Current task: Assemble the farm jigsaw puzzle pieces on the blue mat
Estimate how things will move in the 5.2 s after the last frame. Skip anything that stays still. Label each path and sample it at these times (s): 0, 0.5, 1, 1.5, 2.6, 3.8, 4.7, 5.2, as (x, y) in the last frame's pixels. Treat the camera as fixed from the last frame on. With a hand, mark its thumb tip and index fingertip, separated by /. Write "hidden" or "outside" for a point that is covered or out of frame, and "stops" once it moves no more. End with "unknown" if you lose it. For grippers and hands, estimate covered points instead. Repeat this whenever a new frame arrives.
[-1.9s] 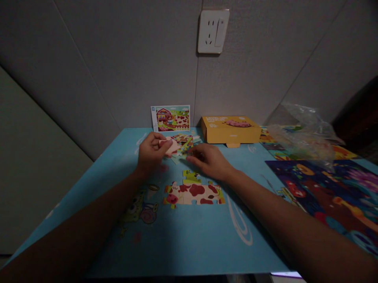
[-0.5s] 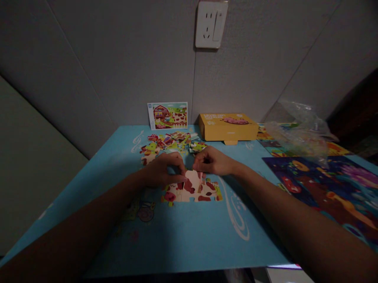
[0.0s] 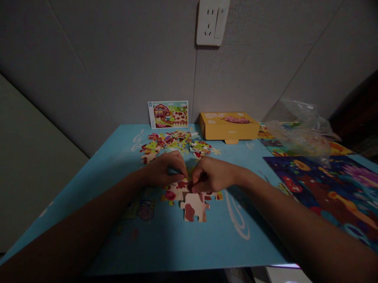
cream puzzle piece with brown cow spots: (194, 207) (189, 173) (197, 192) (217, 208) (218, 214) (218, 213) (218, 213) (208, 226)
joined cow puzzle section: (188, 189) (188, 189) (188, 189) (200, 190) stops
left hand: (186, 178)/(187, 180) (187, 169)/(179, 174) (191, 176)/(193, 179) (202, 207)/(213, 188) (201, 208)/(213, 211) (203, 201)/(208, 205) (210, 230)/(217, 197) (194, 215)/(218, 215)
right hand: (194, 192)/(199, 192) (192, 169)/(199, 172) (198, 188)/(205, 186) (220, 210)/(231, 200) (220, 211)/(223, 203) (217, 211)/(227, 205) (214, 209)/(229, 202) (211, 201)/(228, 200)

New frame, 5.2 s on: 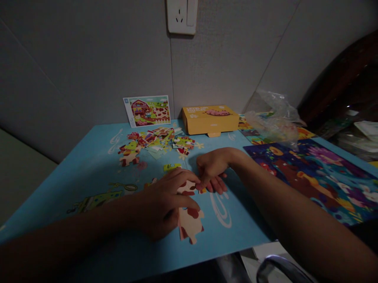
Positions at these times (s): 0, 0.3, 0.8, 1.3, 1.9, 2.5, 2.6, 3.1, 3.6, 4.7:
cream puzzle piece with brown cow spots: (191, 222) (192, 220) (193, 224) (192, 219) (181, 187) (183, 174) (185, 170) (185, 169) (185, 178) (200, 181)
joined cow puzzle section: (184, 187) (184, 187) (184, 187) (184, 187) (184, 187) (184, 187) (184, 187) (174, 188) (167, 178) (174, 177)
left hand: (176, 214)/(200, 210) (197, 233)/(190, 210) (188, 239)/(190, 208) (190, 227)/(187, 207) (169, 182)/(176, 173) (164, 198)/(174, 189) (164, 199)/(177, 184) (160, 197)/(177, 184) (158, 188)/(176, 165) (162, 184)/(180, 177)
right hand: (193, 197)/(212, 193) (194, 197)/(212, 192) (196, 196)/(211, 192) (195, 195)/(211, 192) (186, 199)/(189, 192) (184, 179)/(187, 174) (181, 170)/(188, 169) (180, 169)/(189, 167) (184, 175)/(179, 172) (194, 178)/(196, 171)

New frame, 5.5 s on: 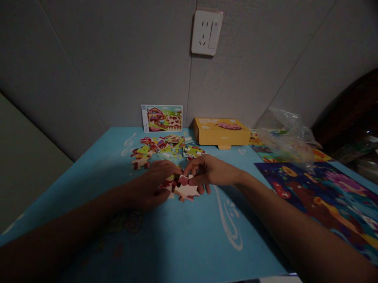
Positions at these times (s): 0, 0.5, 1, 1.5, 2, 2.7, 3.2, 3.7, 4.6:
cream puzzle piece with brown cow spots: (187, 189) (186, 189) (188, 192) (187, 199) (193, 188) (188, 182) (196, 202) (181, 205) (177, 210)
joined cow puzzle section: (174, 184) (173, 191) (174, 189) (175, 187) (176, 185) (177, 186) (176, 186) (173, 188) (172, 192)
left hand: (166, 189)/(183, 179) (175, 184)/(176, 190) (178, 185)/(176, 190) (180, 186)/(175, 192) (183, 196)/(176, 196) (180, 188)/(177, 184) (173, 174)/(172, 177) (175, 195)/(175, 193) (173, 210)/(176, 194)
right hand: (187, 189)/(185, 181) (190, 195)/(195, 190) (187, 186)/(191, 188) (196, 208)/(198, 201) (187, 184)/(191, 181) (189, 175)/(185, 162) (193, 192)/(190, 180) (191, 202)/(186, 194) (186, 206)/(189, 201)

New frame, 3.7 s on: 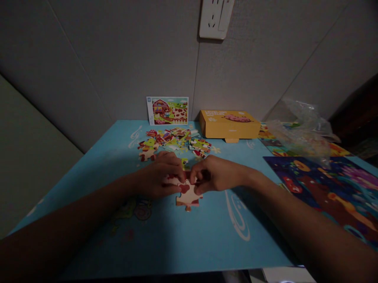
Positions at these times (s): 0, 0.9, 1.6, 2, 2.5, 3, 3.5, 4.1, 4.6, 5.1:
cream puzzle piece with brown cow spots: (188, 196) (185, 201) (185, 200) (178, 206) stops
pink and red barn puzzle piece: hidden hidden hidden hidden hidden hidden (163, 143) (175, 144) (177, 145) (196, 142)
left hand: (182, 187)/(182, 185) (180, 201)/(183, 185) (179, 200)/(188, 179) (178, 168)/(169, 175) (127, 132)/(132, 136) (164, 147)/(158, 134) (167, 146)/(167, 137) (175, 155)/(179, 131) (177, 156)/(179, 132) (168, 149)/(165, 139)
right hand: (198, 194)/(193, 186) (193, 197)/(196, 192) (207, 194)/(211, 189) (194, 171)/(207, 172) (197, 164)/(199, 164) (192, 171)/(199, 173) (190, 156)/(197, 162) (189, 152)/(191, 137) (188, 147)/(191, 136) (203, 137)/(206, 142)

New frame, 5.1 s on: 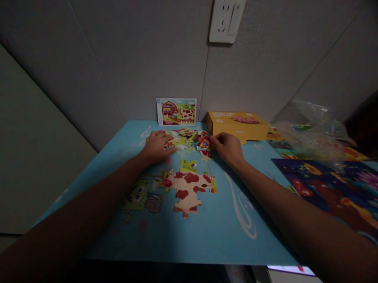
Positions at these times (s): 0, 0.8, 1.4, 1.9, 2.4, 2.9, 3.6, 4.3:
cream puzzle piece with lime edge: hidden hidden (176, 141) (188, 138) (202, 136) (202, 137) (201, 136) hidden
pale blue puzzle piece: hidden hidden hidden hidden (182, 147) (182, 147) (186, 144) (200, 141)
left hand: (177, 149)/(173, 138) (176, 146)/(176, 134) (172, 146)/(174, 143) (179, 143)/(183, 137) (174, 148)/(176, 139) (172, 148)/(177, 140) (176, 146)/(179, 138) (177, 153)/(177, 148)
right hand: (210, 138)/(213, 143) (206, 137)/(211, 149) (203, 137)/(212, 154) (195, 147)/(196, 149) (208, 138)/(210, 149) (204, 139)/(210, 152) (197, 146)/(198, 150) (205, 139)/(210, 153)

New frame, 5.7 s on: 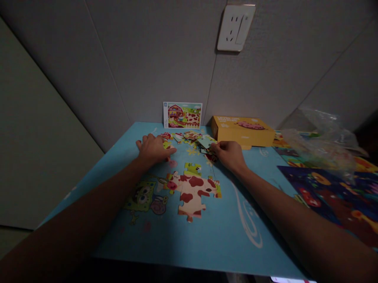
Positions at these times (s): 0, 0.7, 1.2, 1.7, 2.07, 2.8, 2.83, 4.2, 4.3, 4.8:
green and cream puzzle piece: (167, 145) (182, 144) (193, 150) (197, 148) (196, 161) (216, 202) (215, 202) (166, 201) (168, 202) (169, 203)
left hand: (175, 147)/(164, 142) (179, 139)/(180, 139) (185, 149)/(187, 147) (176, 153)/(180, 143) (189, 159)/(193, 154) (191, 200)/(203, 187) (191, 200)/(203, 188) (171, 204)/(166, 191) (173, 205)/(167, 191) (173, 206)/(168, 192)
right hand: (212, 144)/(214, 153) (202, 150)/(204, 158) (199, 154)/(202, 161) (204, 151)/(207, 158) (201, 159)/(213, 167) (218, 200)/(230, 202) (217, 201)/(229, 203) (200, 187)/(205, 187) stops

